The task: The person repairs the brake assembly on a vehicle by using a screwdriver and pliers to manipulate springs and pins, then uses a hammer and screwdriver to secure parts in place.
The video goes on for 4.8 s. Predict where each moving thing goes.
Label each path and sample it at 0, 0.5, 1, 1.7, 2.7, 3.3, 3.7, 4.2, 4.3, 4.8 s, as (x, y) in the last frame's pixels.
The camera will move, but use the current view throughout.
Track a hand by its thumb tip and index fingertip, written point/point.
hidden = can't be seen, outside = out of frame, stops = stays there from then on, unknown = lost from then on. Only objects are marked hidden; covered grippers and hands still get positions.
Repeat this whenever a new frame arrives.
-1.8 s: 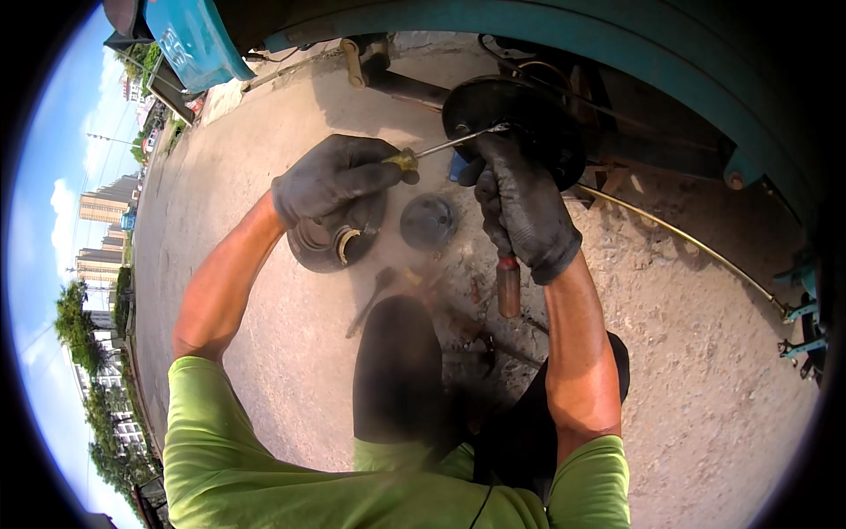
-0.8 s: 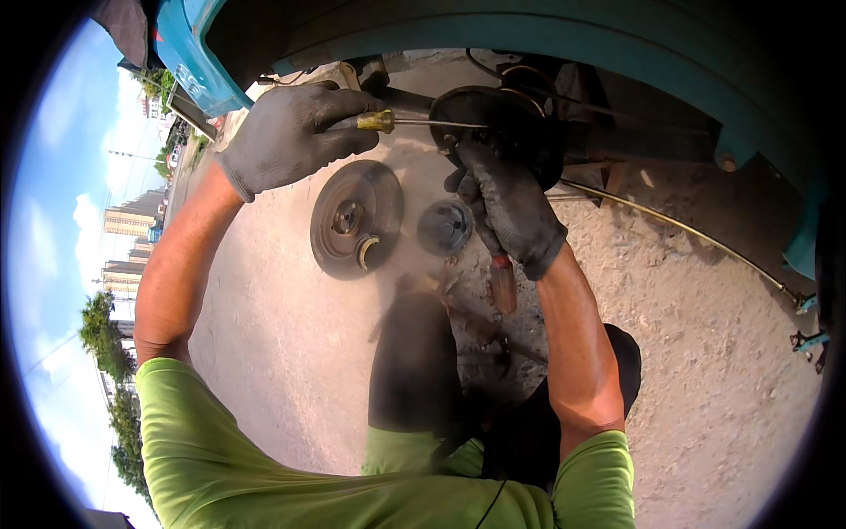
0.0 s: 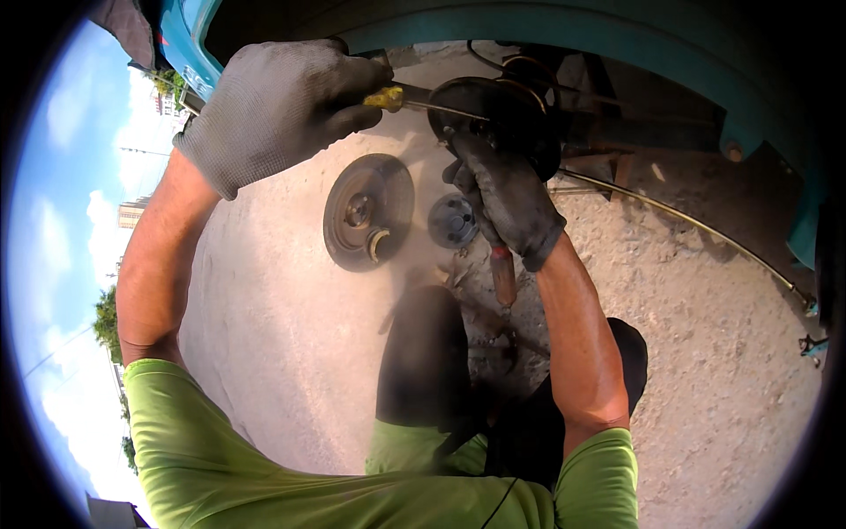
yellow-handled screwdriver: (397, 99) (399, 92) (396, 85) (414, 83) (406, 99) (426, 91) (413, 122) (492, 224) (486, 302) (500, 286)
red-handled screwdriver: (498, 250) (499, 246) (498, 247) (497, 251) (476, 247) (493, 245) (497, 242) (500, 246) (493, 239) (497, 249)
left hand: (360, 115)/(367, 76) (361, 100)/(374, 70) (365, 91)/(376, 66) (384, 85)/(402, 58) (373, 106)/(374, 77) (379, 108)/(381, 87) (370, 143)/(375, 109) (434, 240)/(465, 211) (442, 304)/(464, 282) (473, 198)/(454, 179)
right hand: (461, 138)/(458, 185) (457, 134)/(456, 185) (455, 137)/(455, 184) (449, 160)/(443, 159) (471, 145)/(440, 162) (482, 143)/(470, 164) (490, 133)/(468, 160) (490, 133)/(466, 165) (483, 135)/(466, 169) (503, 164)/(470, 171)

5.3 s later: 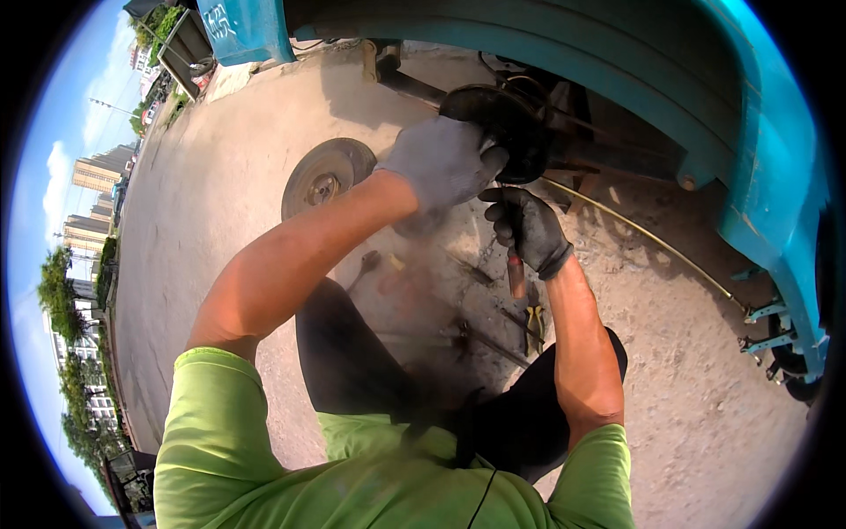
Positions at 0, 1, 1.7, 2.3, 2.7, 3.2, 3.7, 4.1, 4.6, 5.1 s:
red-handled screwdriver: (513, 251) (531, 260) (562, 267) (559, 270) (562, 263) (513, 285) (476, 258) hidden hidden hidden
yellow and black pliers: (534, 324) (534, 324) (534, 324) (534, 324) (527, 304) (472, 218) (475, 185) (493, 189) (474, 189) (461, 184)
left hand: (498, 153)/(477, 149) (485, 156)/(448, 155) (433, 290)/(433, 281) (534, 329)/(527, 325) (517, 316)/(510, 312) (458, 255)/(457, 250) (456, 198)/(453, 193) (480, 201)/(483, 193) (458, 207)/(464, 199) (449, 235)/(423, 172)
right hand: (505, 194)/(483, 199) (519, 202)/(497, 209) (562, 214)/(539, 218) (560, 217)/(542, 219) (561, 211)/(543, 210) (488, 257)/(478, 246) (466, 228)/(470, 219) (500, 231)/(505, 213) (467, 230)/(473, 228) (452, 230)/(457, 225)

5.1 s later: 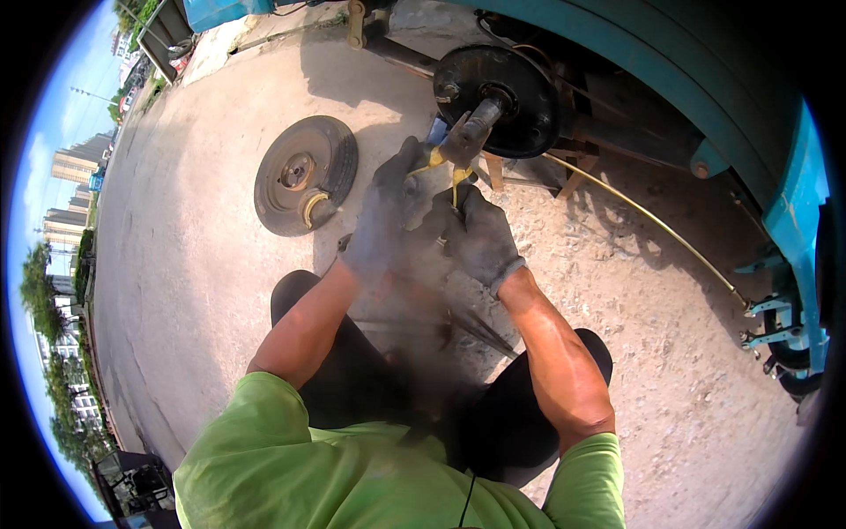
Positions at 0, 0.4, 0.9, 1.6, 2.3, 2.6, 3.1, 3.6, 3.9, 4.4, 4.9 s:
red-handled screwdriver: hidden hidden hidden hidden (575, 268) (574, 282) (413, 193) (432, 200) (464, 209) (487, 234) (505, 228)
yellow and black pliers: (453, 160) (454, 159) (480, 170) (499, 183) (512, 236) (521, 251) (523, 281) stops
left hand: (440, 215)/(413, 145) (448, 218)/(407, 146) (507, 227)/(454, 158) (514, 243)/(501, 205) (491, 122)/(468, 122) (476, 129)/(494, 121) (370, 116)/(383, 127) (313, 182)/(344, 201) (386, 208)/(403, 214) (485, 268)/(488, 261) (499, 242)/(503, 237)
right hand: (442, 210)/(447, 205) (438, 202)/(447, 209) (483, 209)/(493, 207) (522, 221)/(530, 203) (509, 243)/(519, 237) (515, 254)/(525, 250) (478, 93)/(465, 116) (472, 93)/(486, 124) (468, 94)/(476, 119) (490, 184)/(497, 172) (508, 249)/(507, 228)

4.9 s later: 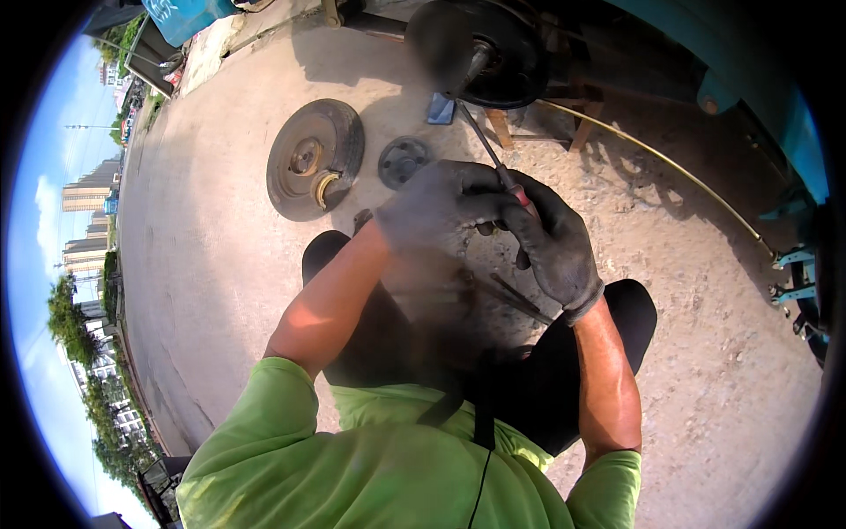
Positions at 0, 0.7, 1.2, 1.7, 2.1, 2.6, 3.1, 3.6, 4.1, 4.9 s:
red-handled screwdriver: (510, 183) (533, 157) (545, 156) (548, 155) (534, 151) (506, 150) (492, 141) (516, 142) (522, 150) (514, 151)
left hand: (504, 198)/(510, 193) (454, 68)/(472, 54) (451, 86)/(449, 59) (462, 80)/(478, 65) (465, 77)/(483, 53) (470, 64)/(479, 63) (473, 66)/(474, 75) (477, 62)/(474, 84) (474, 62)/(482, 64) (474, 69)/(477, 75)
right hand: (515, 204)/(514, 183) (530, 186)/(544, 143) (551, 185)/(547, 150) (557, 179)/(548, 147) (542, 168)/(533, 148) (504, 168)/(503, 138) (483, 155)/(481, 127) (504, 161)/(514, 130) (511, 169)/(518, 141) (506, 164)/(503, 141)

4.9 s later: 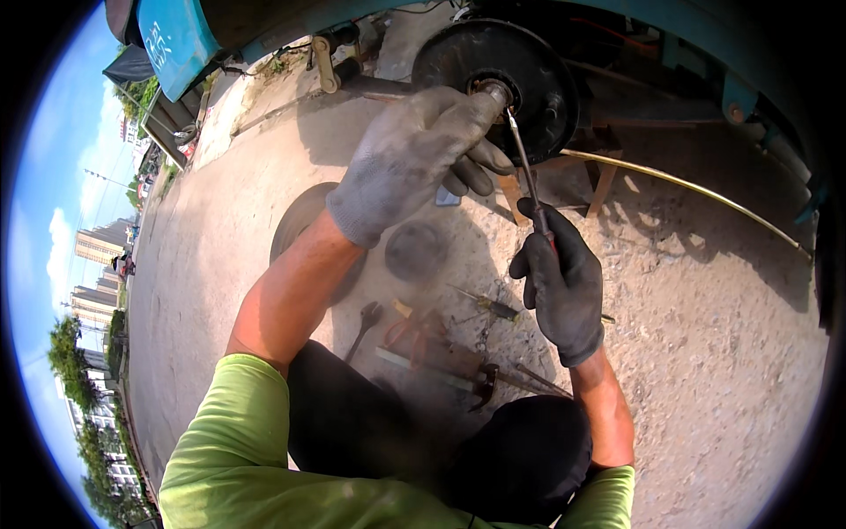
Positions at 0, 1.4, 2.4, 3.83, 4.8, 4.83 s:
red-handled screwdriver: (539, 218) (506, 209) (500, 192) (515, 189) stops
right hand: (533, 235)/(525, 209) (489, 225)/(474, 203) (486, 203)/(467, 217) (522, 201)/(490, 234) (507, 201)/(487, 225) (507, 201)/(487, 226)

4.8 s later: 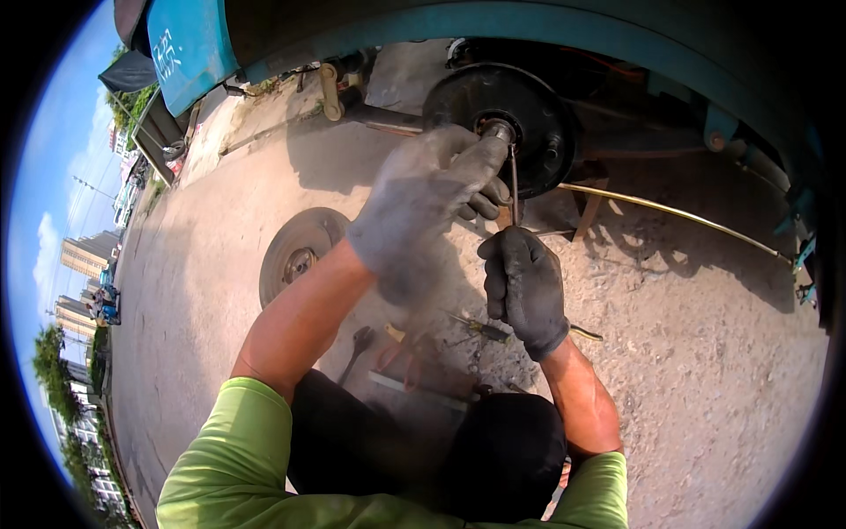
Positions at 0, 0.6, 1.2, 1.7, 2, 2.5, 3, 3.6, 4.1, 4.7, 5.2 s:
red-handled screwdriver: (516, 220) (522, 223) (609, 364) (591, 367) stops
claw hammer with pale handle: (427, 391) (427, 391) (427, 391) (427, 391) (422, 393) (419, 398) (421, 411) (336, 378) (331, 364) (340, 357) (328, 360)
short rusty metal punch: (522, 390) (522, 390) (522, 390) (514, 393) (518, 404) (524, 411) hidden hidden hidden (554, 404) (563, 216)
left hand: (500, 149)/(481, 158) (503, 135)/(501, 157) (481, 271)/(481, 248) (439, 368)/(432, 361) (445, 391)/(440, 386) (437, 400)/(438, 393) (436, 405)/(435, 399) (381, 386)/(403, 372) (390, 374)/(415, 362) (399, 366)/(420, 350) (407, 362)/(431, 346)
right hand: (504, 230)/(484, 254) (512, 229)/(493, 259) (607, 372)/(613, 361) (533, 400)/(536, 388) (527, 397)/(534, 393) (534, 403)/(530, 395) (526, 405)/(522, 397) (533, 405)/(529, 395) (539, 404)/(534, 394) (554, 396)/(551, 386) (657, 213)/(638, 165)

